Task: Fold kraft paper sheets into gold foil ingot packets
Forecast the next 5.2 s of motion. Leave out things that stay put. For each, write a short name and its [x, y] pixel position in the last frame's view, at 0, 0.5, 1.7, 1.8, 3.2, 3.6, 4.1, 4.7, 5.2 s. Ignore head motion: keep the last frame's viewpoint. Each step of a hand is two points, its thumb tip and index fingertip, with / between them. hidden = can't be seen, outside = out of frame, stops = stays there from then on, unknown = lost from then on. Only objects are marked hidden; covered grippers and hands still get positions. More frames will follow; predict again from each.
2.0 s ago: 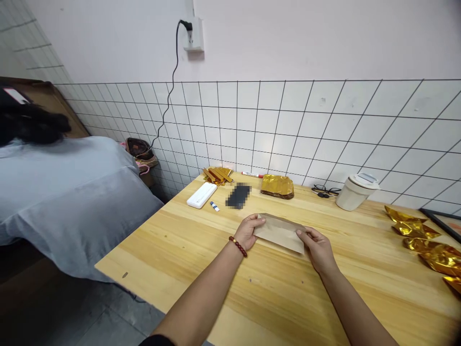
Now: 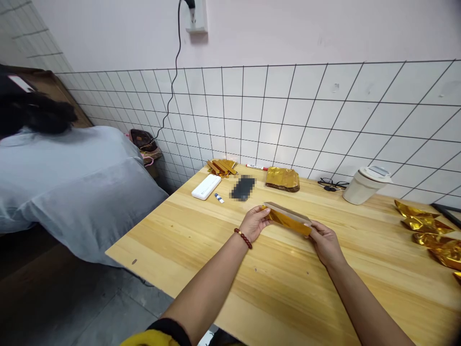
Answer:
gold foil kraft paper sheet: [289, 219] [286, 216] [284, 215] [284, 214] [287, 244] [283, 247] [289, 221] [287, 226] [290, 225]
left hand: [272, 210]/[269, 209] [271, 209]/[268, 208] [277, 216]/[273, 209] [279, 218]/[277, 214] [290, 235]/[286, 236] [290, 235]/[287, 236] [280, 220]/[278, 210] [278, 217]/[271, 214] [278, 216]/[278, 215]
right hand: [305, 225]/[303, 224] [298, 228]/[297, 222] [295, 231]/[293, 223] [294, 233]/[291, 225] [314, 223]/[297, 227] [297, 235]/[294, 227] [308, 224]/[308, 217] [298, 229]/[299, 227] [300, 227]/[300, 224]

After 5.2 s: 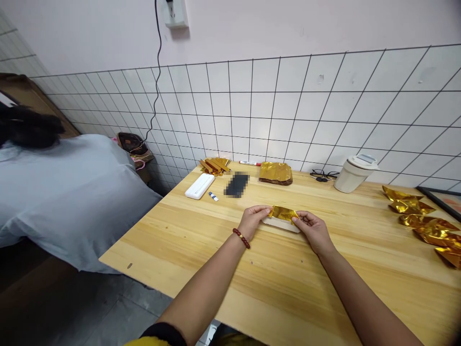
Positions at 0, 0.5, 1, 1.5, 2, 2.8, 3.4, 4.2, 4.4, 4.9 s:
gold foil kraft paper sheet: [283, 217] [291, 230] [280, 243] [274, 211] [269, 208] [284, 215] [277, 215] [277, 216] [276, 216] [286, 212]
left hand: [272, 209]/[272, 208] [288, 241]/[287, 222] [288, 225]/[283, 233] [266, 204]/[269, 207] [258, 199]/[261, 200] [281, 213]/[282, 219] [290, 229]/[287, 219] [289, 233]/[285, 230] [289, 234]/[285, 229] [288, 236]/[286, 224]
right hand: [293, 218]/[293, 215] [300, 216]/[301, 211] [291, 220]/[288, 214] [280, 231]/[277, 218] [281, 239]/[279, 212] [294, 214]/[293, 213] [286, 221]/[288, 221] [288, 220]/[292, 238] [295, 215]/[291, 234] [292, 220]/[289, 216]

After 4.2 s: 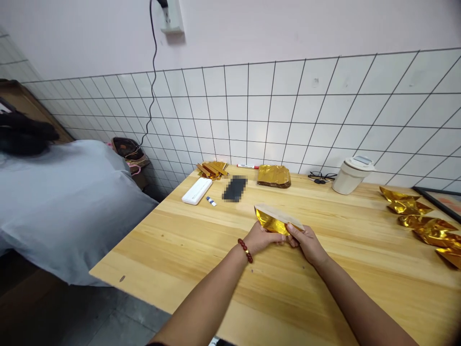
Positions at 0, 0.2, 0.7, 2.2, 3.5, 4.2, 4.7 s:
gold foil kraft paper sheet: [277, 220] [275, 219] [286, 216] [293, 218] [281, 219] [282, 210] [290, 204]
left hand: [290, 238]/[285, 234] [290, 238]/[286, 233] [288, 240]/[286, 227] [286, 224]/[279, 230] [276, 217]/[272, 212] [295, 226]/[288, 225] [305, 219]/[299, 219]
right hand: [287, 224]/[292, 242] [294, 218]/[291, 238] [292, 223]/[289, 219] [283, 232]/[287, 241] [291, 222]/[290, 216] [289, 219]/[292, 221] [302, 211]/[303, 210]

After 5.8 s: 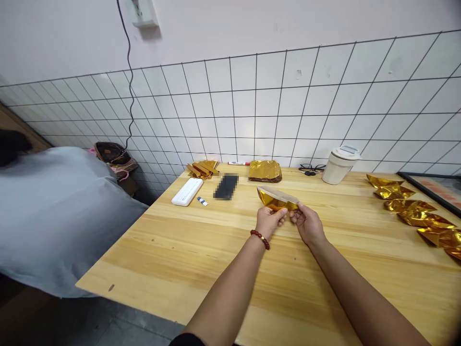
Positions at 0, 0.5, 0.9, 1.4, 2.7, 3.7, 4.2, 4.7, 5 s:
gold foil kraft paper sheet: [277, 200] [286, 204] [285, 199] [290, 203] [293, 206] [279, 206] [279, 200] [279, 204] [279, 207]
left hand: [291, 209]/[286, 213] [275, 204]/[274, 199] [284, 208]/[279, 201] [280, 205]/[276, 207] [283, 205]/[282, 216] [272, 201]/[269, 200] [289, 211]/[283, 205] [292, 212]/[289, 217] [294, 216]/[292, 219]
right hand: [297, 203]/[293, 209] [297, 204]/[301, 207] [280, 215]/[283, 210] [279, 214]/[283, 224] [278, 215]/[280, 225] [298, 206]/[293, 204] [292, 207]/[291, 205] [290, 208]/[290, 213] [292, 207]/[294, 212]

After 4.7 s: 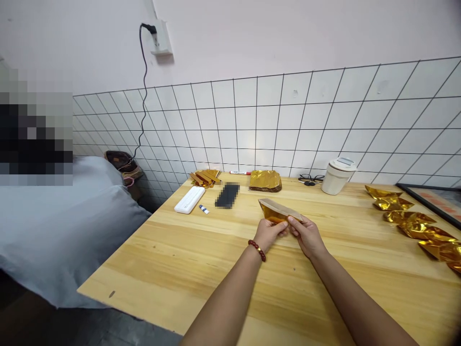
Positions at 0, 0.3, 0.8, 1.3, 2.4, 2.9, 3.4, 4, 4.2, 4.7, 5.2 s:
gold foil kraft paper sheet: [279, 212] [279, 216] [287, 216] [279, 212] [287, 208] [282, 213] [288, 214] [283, 210] [289, 211] [292, 215] [295, 216]
left hand: [291, 221]/[288, 226] [293, 225]/[291, 229] [270, 211]/[271, 207] [272, 209]/[269, 208] [293, 225]/[288, 221] [296, 229]/[290, 229] [276, 211]/[274, 208] [276, 212]/[270, 211] [284, 218]/[276, 219] [283, 217]/[278, 221] [286, 218]/[288, 226]
right hand: [289, 217]/[290, 222] [292, 216]/[293, 222] [297, 214]/[300, 218] [292, 217]/[293, 217] [293, 216]/[295, 214] [292, 218]/[296, 218] [298, 216]/[301, 214] [277, 231]/[280, 226] [280, 224]/[282, 226] [279, 227]/[284, 234] [281, 225]/[285, 234]

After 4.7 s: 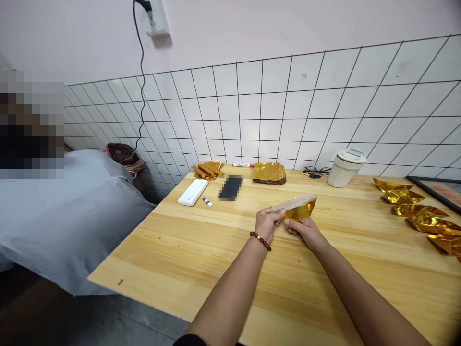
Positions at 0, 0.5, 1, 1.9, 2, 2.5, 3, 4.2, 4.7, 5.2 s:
gold foil kraft paper sheet: [297, 209] [300, 209] [282, 203] [283, 209] [283, 209] [282, 209] [284, 207] [278, 201] [280, 201] [279, 208]
left hand: [288, 211]/[283, 214] [292, 211]/[292, 220] [276, 202]/[274, 201] [277, 204]/[274, 200] [283, 207]/[279, 203] [282, 206]/[277, 202] [269, 199]/[273, 198] [271, 198]/[274, 200] [278, 202]/[279, 203] [270, 197]/[272, 197]
right hand: [284, 220]/[289, 228] [286, 218]/[290, 227] [302, 206]/[297, 201] [288, 213]/[289, 213] [288, 213]/[289, 213] [290, 213]/[289, 211] [292, 211]/[291, 208] [283, 223]/[284, 210] [289, 213]/[287, 218] [288, 216]/[288, 222]

